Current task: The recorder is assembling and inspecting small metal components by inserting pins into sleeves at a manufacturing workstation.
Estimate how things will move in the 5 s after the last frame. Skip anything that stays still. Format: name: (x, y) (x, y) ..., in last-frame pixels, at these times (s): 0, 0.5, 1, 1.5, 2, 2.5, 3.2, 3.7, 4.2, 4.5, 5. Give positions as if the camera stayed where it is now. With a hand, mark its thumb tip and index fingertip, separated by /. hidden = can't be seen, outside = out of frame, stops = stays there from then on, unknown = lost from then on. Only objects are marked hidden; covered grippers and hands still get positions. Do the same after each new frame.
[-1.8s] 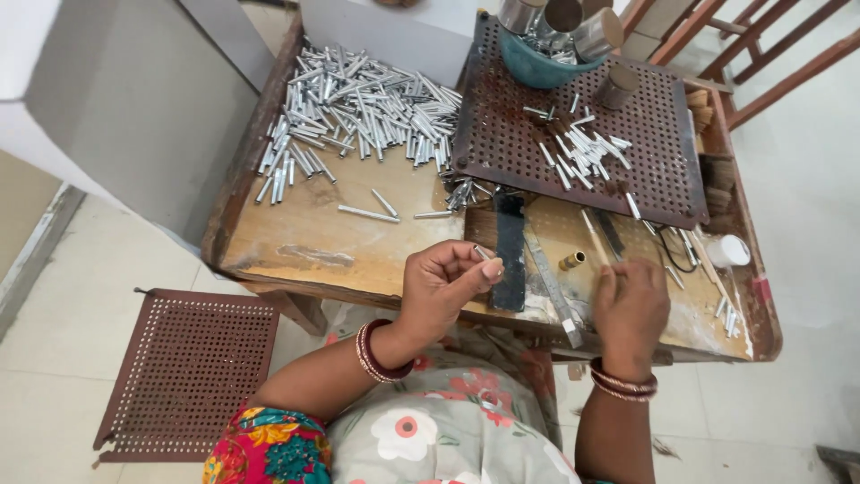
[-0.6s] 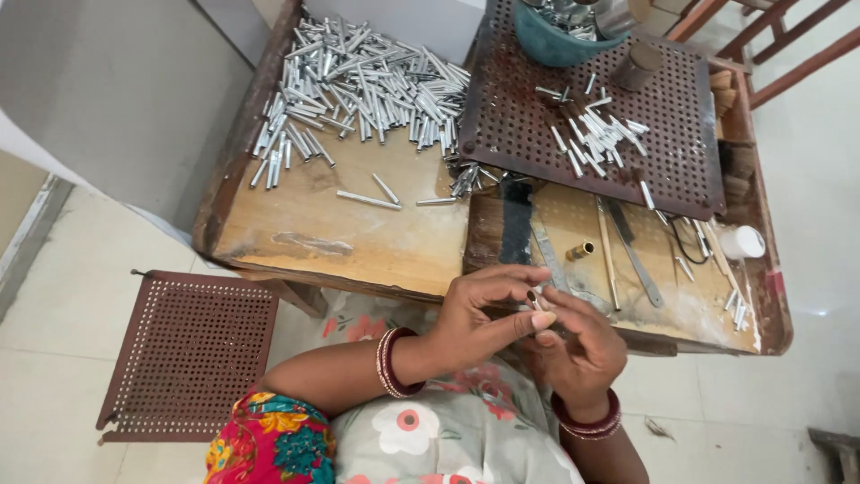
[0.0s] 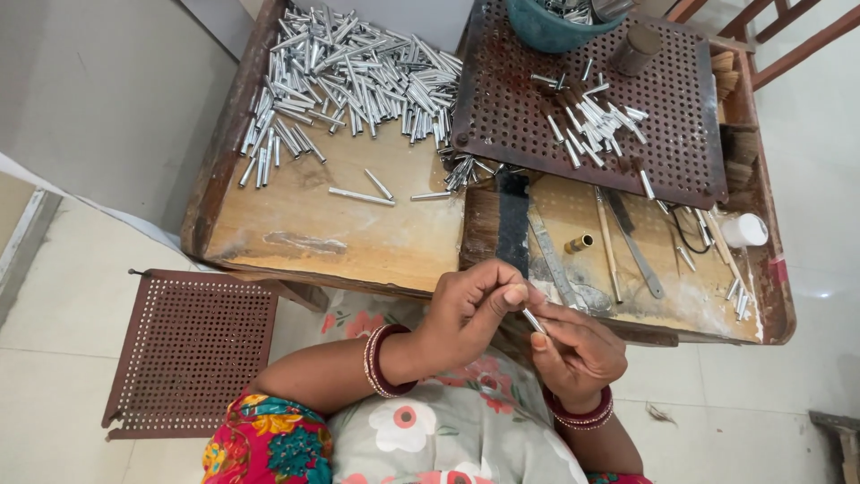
silver metal sleeve: (532, 320) (540, 316) (593, 334) (593, 355) (633, 178) hidden hidden hidden hidden hidden hidden
tuft of brown bristles: hidden hidden hidden hidden hidden hidden hidden (485, 257) (514, 288) (528, 288) (543, 296)
left hand: (517, 290)/(521, 296) (533, 316)/(531, 321) (545, 383)/(547, 359) (536, 369)/(533, 343) (487, 233)/(496, 216) (496, 308)/(501, 205) (450, 243)/(436, 203) (480, 269)/(476, 256) (508, 278)/(497, 282) (524, 291)/(519, 293) (528, 289)/(522, 296)
right hand: (535, 330)/(543, 317) (528, 339)/(538, 337) (601, 340)/(604, 332) (597, 354)/(595, 342) (644, 194)/(645, 180) (526, 289)/(536, 263) (487, 267)/(489, 260) (494, 260)/(500, 257) (522, 282)/(535, 283) (521, 306)/(530, 279) (544, 324)/(550, 281)

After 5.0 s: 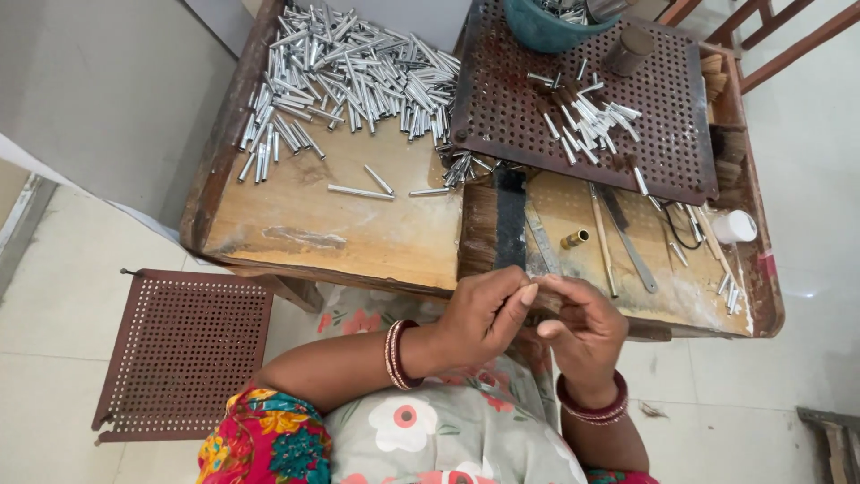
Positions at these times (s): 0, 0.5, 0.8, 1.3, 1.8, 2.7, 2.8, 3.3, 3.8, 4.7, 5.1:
small brass cup: (574, 239) (574, 239) (578, 237) (585, 234) (591, 231) (600, 228) (603, 231) (604, 233) (598, 230) (578, 231) (578, 231)
tuft of brown bristles: (544, 296) (597, 241) (597, 239) hidden hidden hidden hidden hidden hidden (600, 262) (578, 274)
left hand: (529, 289)/(523, 296) (554, 336)/(561, 285) (577, 247)/(604, 195) (582, 266)/(621, 181) (519, 225)/(509, 231) (474, 209)/(469, 200) (475, 207)/(467, 193) (470, 214)/(463, 199) (471, 223)/(463, 208) (563, 260)/(563, 232) (573, 276)/(566, 280)
right hand: (545, 324)/(551, 281) (610, 239)/(609, 240) (598, 239)/(595, 242) (562, 278)/(600, 223) (562, 239)/(582, 233) (570, 230)/(587, 231) (573, 231)/(591, 230) (571, 234)/(592, 235) (566, 237)/(586, 238) (634, 267)/(622, 262) (602, 294)/(591, 269)

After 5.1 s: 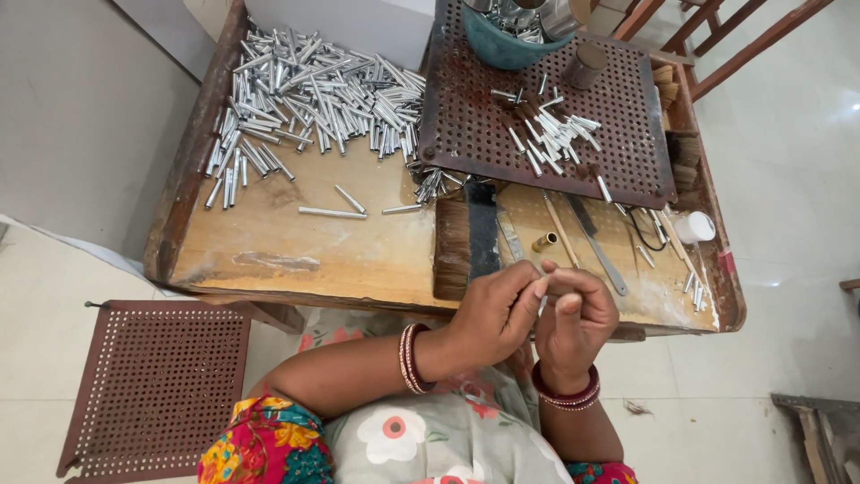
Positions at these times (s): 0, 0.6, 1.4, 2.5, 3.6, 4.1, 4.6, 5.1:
wooden stick: (560, 230) (560, 230) (560, 230) (560, 230) (560, 230) (560, 230) (560, 230) (578, 246)
silver metal sleeve: hidden hidden hidden (512, 308) (506, 308) (528, 294) (476, 254) (428, 234)
tuft of brown bristles: (548, 281) (561, 290) (558, 287) (523, 308) hidden hidden hidden hidden
left hand: (544, 284)/(537, 288) (447, 223)/(443, 216) (413, 192)/(410, 182) (487, 311)/(503, 298) (500, 314)/(502, 301) (464, 286)/(481, 276) (480, 268)/(484, 261) (433, 241)/(433, 236)
right hand: (572, 300)/(561, 275) (577, 287)/(576, 289) (567, 279)/(568, 280) (528, 311)/(533, 304) (512, 381)/(528, 291) (546, 295)/(551, 289) (553, 252)/(556, 240) (593, 279)/(598, 272)

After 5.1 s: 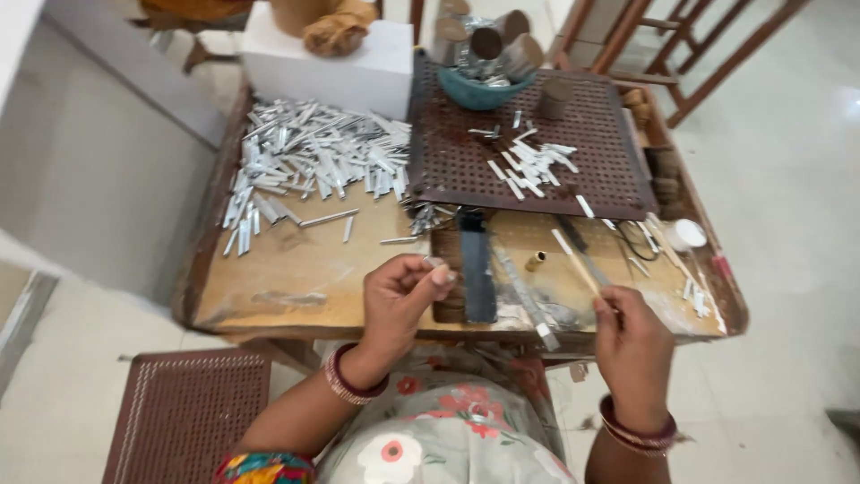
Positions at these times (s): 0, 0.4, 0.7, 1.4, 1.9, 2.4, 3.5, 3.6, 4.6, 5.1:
wooden stick: (579, 268) (514, 320) (510, 318) (564, 256) stops
silver metal sleeve: (435, 266) (466, 281) (469, 288) (513, 339) (505, 345) (515, 339) (568, 364) (567, 363) hidden hidden
flat black bar: (477, 270) (477, 270) (477, 270) (477, 270) (477, 270) (477, 270) (477, 270) (477, 270) (478, 266) (478, 246)
tuft of brown bristles: hidden hidden hidden (497, 322) (502, 317) (507, 312) (563, 356) (563, 356) hidden hidden
left hand: (439, 272)/(440, 268) (451, 274)/(456, 271) (458, 285)/(460, 287) (502, 335)/(501, 315) (488, 317)/(489, 322) (492, 322)/(500, 310) (523, 397)/(518, 368) (522, 397)/(519, 368) (479, 323)/(451, 250) (443, 313)/(433, 272)
right hand: (597, 299)/(602, 292) (532, 338)/(538, 326) (527, 332)/(533, 320) (510, 342)/(518, 329) (508, 356)/(513, 344) (516, 353)/(519, 339) (575, 372)/(571, 359) (576, 372)/(573, 358) (496, 323)/(500, 306) (462, 306)/(466, 298)

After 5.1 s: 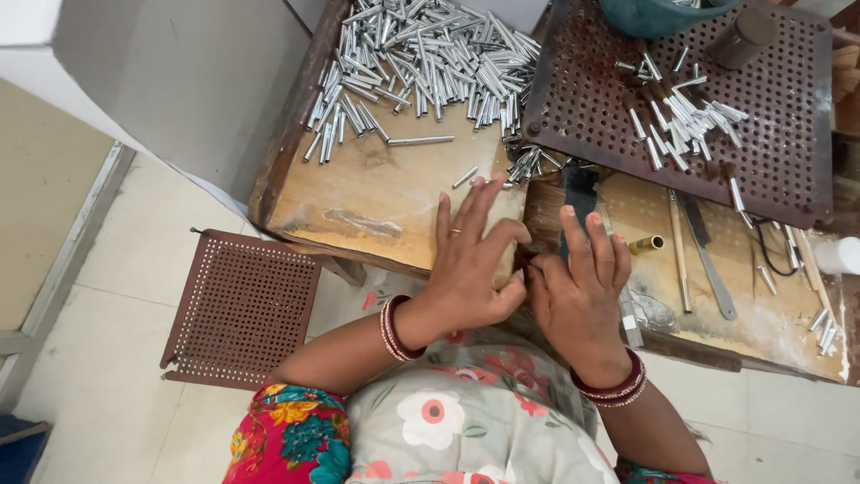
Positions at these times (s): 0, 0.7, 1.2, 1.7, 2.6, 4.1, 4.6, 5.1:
small brass cup: (645, 245) (645, 245) (645, 245) (656, 236) (660, 231) (658, 238) (657, 243) (647, 250)
tuft of brown bristles: (525, 272) (569, 284) (593, 292) (656, 239) hidden hidden hidden (658, 246)
left hand: (516, 273)/(518, 226) (544, 283)/(537, 255) (589, 302)/(578, 306) (649, 260)/(676, 197) (649, 241)/(713, 156) (525, 191)/(521, 190) (523, 204)/(514, 201) (520, 214)/(512, 207)
right hand: (535, 268)/(542, 261) (582, 290)/(592, 288) (588, 300)/(596, 294) (669, 232)/(664, 235) (644, 257)/(715, 220) (634, 241)/(655, 240) (626, 247)/(645, 251) (657, 238)/(662, 241)

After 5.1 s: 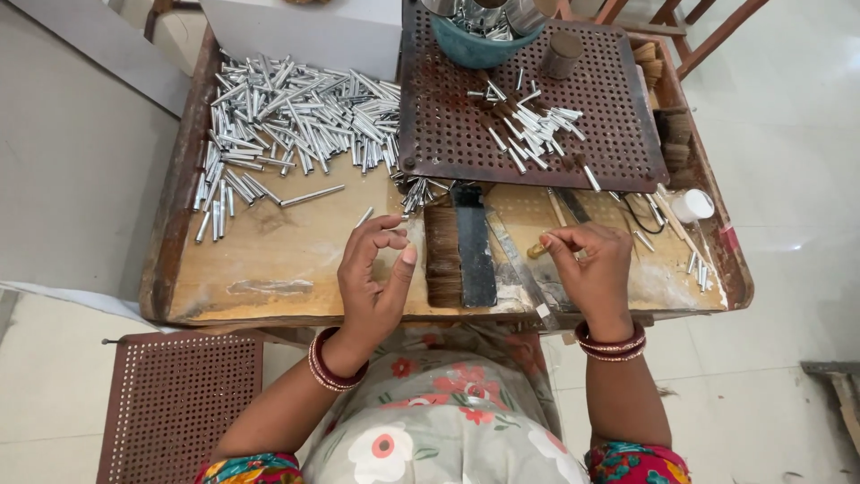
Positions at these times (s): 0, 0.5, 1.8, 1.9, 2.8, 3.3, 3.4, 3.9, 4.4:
silver metal sleeve: hidden hidden hidden hidden (492, 296) (499, 305) (501, 305) (502, 316) (493, 309)
tuft of brown bristles: (547, 242) (533, 287) (495, 294) (508, 291) (519, 290) (516, 305) (518, 305) hidden hidden
left hand: (411, 249)/(403, 245) (516, 284)/(514, 281) (487, 291)/(481, 293) (465, 274)/(465, 267) (491, 292)/(495, 278) (483, 309)/(484, 295) (480, 309)/(484, 296) (488, 321)/(489, 305) (481, 311)/(479, 300)
right hand: (543, 236)/(549, 237) (556, 288)/(551, 283) (500, 288)/(508, 284) (511, 290)/(519, 281) (533, 289)/(531, 285) (536, 304)/(526, 298) (531, 303)/(524, 298) (519, 310)/(525, 305) (531, 322)/(539, 296)

